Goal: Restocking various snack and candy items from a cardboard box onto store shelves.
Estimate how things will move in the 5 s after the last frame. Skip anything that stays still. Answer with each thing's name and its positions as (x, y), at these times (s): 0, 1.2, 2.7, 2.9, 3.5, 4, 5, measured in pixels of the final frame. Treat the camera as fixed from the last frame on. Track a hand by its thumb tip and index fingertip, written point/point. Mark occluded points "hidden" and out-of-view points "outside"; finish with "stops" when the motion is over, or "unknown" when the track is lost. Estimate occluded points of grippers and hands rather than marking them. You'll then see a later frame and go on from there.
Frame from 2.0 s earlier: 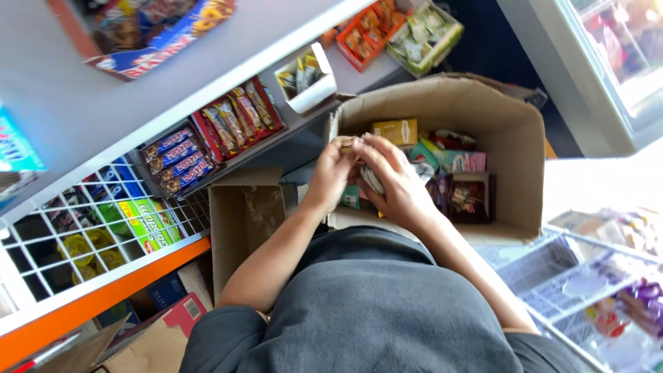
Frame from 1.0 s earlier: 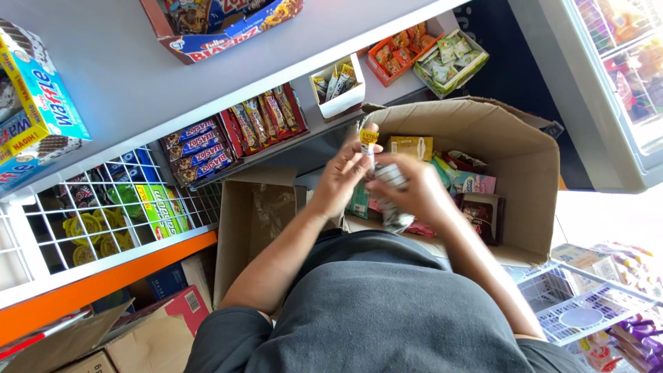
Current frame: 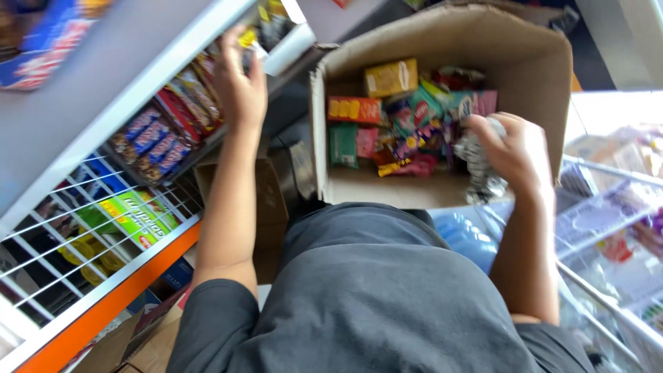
checkered cloth: (481, 161) (460, 149) (338, 172) (333, 190) (338, 146) (304, 81) (298, 185)
white and yellow wafer stick: (252, 39) (236, 37) (236, 37) (236, 37) (236, 37) hidden hidden
white and yellow wafer stick: hidden hidden (295, 97) (279, 119) (308, 88) hidden hidden
white Gery wafer roll box: (280, 36) (280, 36) (280, 36) (280, 36) (280, 36) (275, 41) (252, 122)
left hand: (258, 50)/(239, 24) (293, 163)/(292, 149) (306, 124)/(318, 99) (273, 125)/(294, 101) (287, 113)/(269, 81) (279, 69)/(229, 25) (255, 159)/(212, 123)
right hand: (470, 119)/(483, 130) (398, 132)/(399, 133) (325, 166)/(326, 128) (328, 182)/(325, 164) (341, 77)/(341, 68) (260, 19)/(268, 9) (257, 151)/(255, 122)

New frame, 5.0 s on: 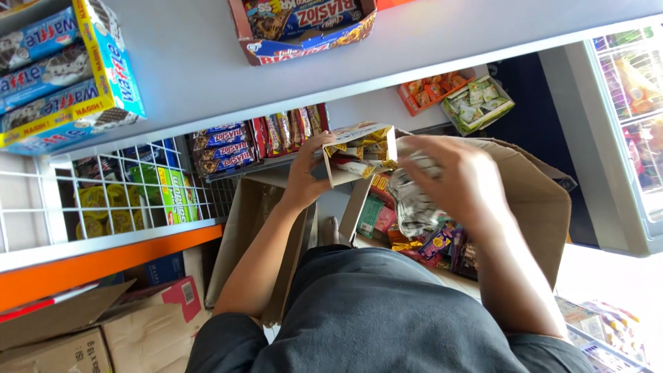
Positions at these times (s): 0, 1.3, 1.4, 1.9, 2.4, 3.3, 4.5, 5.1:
checkered cloth: (416, 197) (439, 245) (437, 248) (402, 258) (405, 250) (464, 175) (288, 73) (305, 116)
white Gery wafer roll box: (359, 152) (377, 208) (389, 210) (398, 222) (398, 213) (392, 183) outside outside
left hand: (346, 180)/(330, 141) (377, 218)/(378, 180) (378, 228)/(377, 181) (374, 236)/(375, 187) (372, 232)/(375, 193) (369, 208)/(363, 167) (231, 14)/outside outside
right hand: (401, 161)/(405, 143) (417, 231)/(419, 169) (417, 233)/(418, 171) (401, 229)/(411, 181) (395, 231)/(403, 183) (389, 222)/(384, 200) outside (256, 79)/(227, 7)

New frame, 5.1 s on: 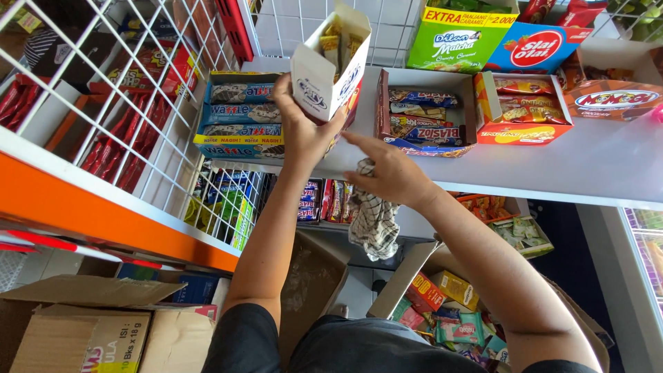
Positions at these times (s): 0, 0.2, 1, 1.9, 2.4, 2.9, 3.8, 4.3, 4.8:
checkered cloth: (373, 218) (381, 217) (382, 223) (414, 212) (422, 207) (482, 240) (425, 308) (461, 331) (509, 359)
white Gery wafer roll box: (331, 70) (336, 66) (358, 30) (375, 26) (381, 16) hidden hidden hidden hidden
brown and blue Blastoz display box: (426, 114) (426, 114) (426, 114) (433, 118) (433, 110) (411, 120) stops
red Roma biscuit box: (425, 293) (425, 293) (425, 293) (425, 293) (425, 293) (425, 293) (425, 293) (447, 299) (485, 317)
left hand: (344, 110)/(291, 74) (335, 93)/(297, 53) (341, 39)/outside (355, 34)/outside (360, 37)/(341, 6) unknown
right hand: (346, 181)/(344, 132) (365, 178)/(367, 146) (376, 177)/(377, 161) (420, 163)/(433, 153) (420, 158)/(429, 148) (506, 214)/(525, 199) (431, 274)/(434, 277) (482, 295)/(468, 298) (527, 319)/(509, 319)

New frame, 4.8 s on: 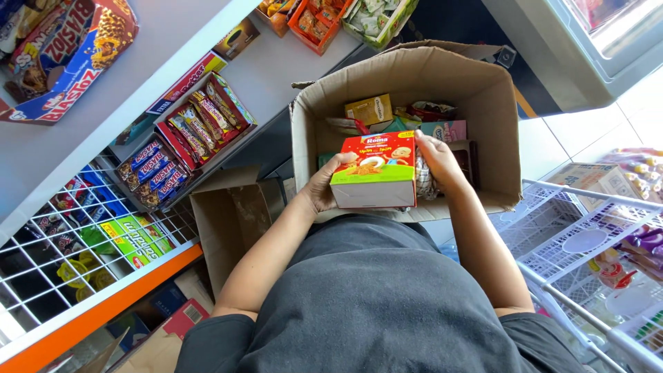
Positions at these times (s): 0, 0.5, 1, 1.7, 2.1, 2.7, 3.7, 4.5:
checkered cloth: (426, 178) (395, 107) (334, 215) (389, 133) (315, 227) (356, 143) (330, 161) (336, 188)
red Roma biscuit box: (375, 169) (362, 149) (366, 161) (331, 169) (361, 164) (296, 101) (333, 187) (284, 136)
left hand: (344, 153)/(369, 161) (362, 167)/(317, 108) (342, 168)/(317, 122) (339, 204)/(334, 168) (306, 194)/(305, 134) (278, 147)/(318, 132) (308, 228)/(286, 158) (297, 177)/(219, 140)
right hand: (423, 131)/(413, 140) (343, 158)/(345, 121) (405, 190)/(398, 115) (343, 180)/(360, 136) (379, 177)/(399, 109) (325, 212)/(303, 202) (330, 201)/(340, 143) (324, 172)/(335, 139)

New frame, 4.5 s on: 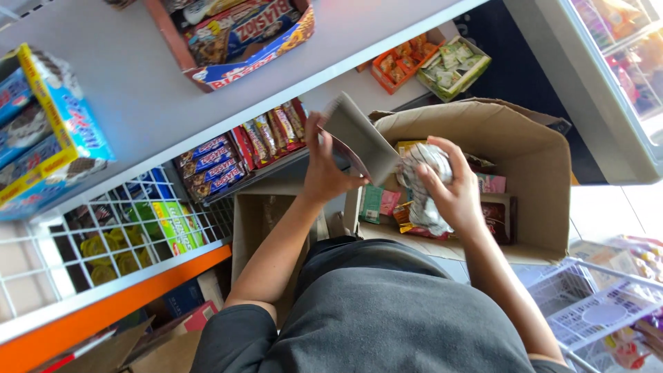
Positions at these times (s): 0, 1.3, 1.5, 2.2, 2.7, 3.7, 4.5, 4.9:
checkered cloth: (425, 186) (506, 198) (516, 197) (507, 181) (436, 195) (476, 197) (438, 157) (427, 221)
red Roma biscuit box: (357, 140) (336, 85) (328, 97) (343, 94) (343, 101) stops
long red Roma biscuit packet: hidden (391, 154) (391, 154) (391, 154) (391, 154) (401, 164) (382, 160) (357, 159)
left hand: (367, 178)/(318, 127) (305, 74)/(299, 70) (308, 68)/(303, 62) (352, 61)/(358, 71) (346, 77)/(361, 62) (427, 145)/(423, 128) (388, 144)/(399, 129) (354, 134)/(371, 121)
right hand: (418, 169)/(431, 142) (503, 179)/(520, 171) (512, 183)/(530, 174) (500, 172)/(518, 162) (422, 163)/(433, 160) (458, 216)/(461, 193) (397, 201)/(395, 158) (448, 227)/(431, 206)

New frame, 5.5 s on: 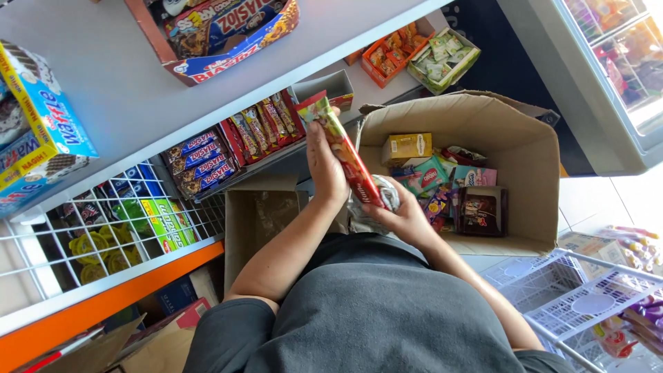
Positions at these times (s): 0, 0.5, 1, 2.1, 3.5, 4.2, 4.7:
checkered cloth: (373, 207) (401, 207) (389, 203) (426, 204) (434, 197) (478, 203) (478, 202)
long red Roma biscuit packet: (342, 150) (356, 159) (343, 157) (307, 78) (300, 69) stops
brown and gold snack packet: (395, 197) (395, 197) (395, 197) (395, 197) (395, 197) (395, 197) (411, 172)
left hand: (315, 128)/(333, 112) (301, 136)/(313, 132) (285, 134)/(296, 131) (294, 60)/(292, 55) (322, 143)/(325, 130) (378, 183)/(382, 173) (370, 200)/(378, 174)
right hand: (365, 209)/(367, 178) (393, 188)/(396, 178) (387, 188)/(390, 175) (430, 188)/(438, 181) (447, 176)/(449, 176) (422, 189)/(436, 190) (417, 191)/(436, 176)

